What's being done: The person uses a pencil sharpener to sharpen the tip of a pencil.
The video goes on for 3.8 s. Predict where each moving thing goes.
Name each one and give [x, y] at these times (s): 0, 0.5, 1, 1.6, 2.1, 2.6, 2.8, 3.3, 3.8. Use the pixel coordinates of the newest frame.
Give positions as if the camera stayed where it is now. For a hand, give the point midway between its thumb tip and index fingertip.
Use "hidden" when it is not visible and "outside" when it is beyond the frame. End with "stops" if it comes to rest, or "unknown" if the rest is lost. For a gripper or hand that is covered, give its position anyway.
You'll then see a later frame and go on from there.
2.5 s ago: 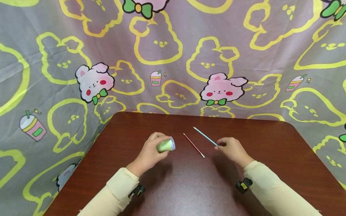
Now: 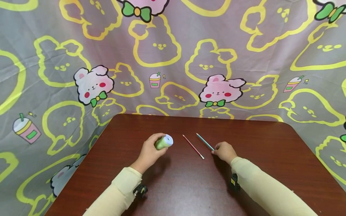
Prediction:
green pencil sharpener with pale blue cap: [165, 142] [167, 143] [167, 142] [172, 143] [173, 142] [174, 143] [175, 144] [177, 145] hidden
left hand: [166, 142] [167, 143] [168, 143] [173, 144] [174, 143] [175, 143] [176, 144] [177, 146] unknown

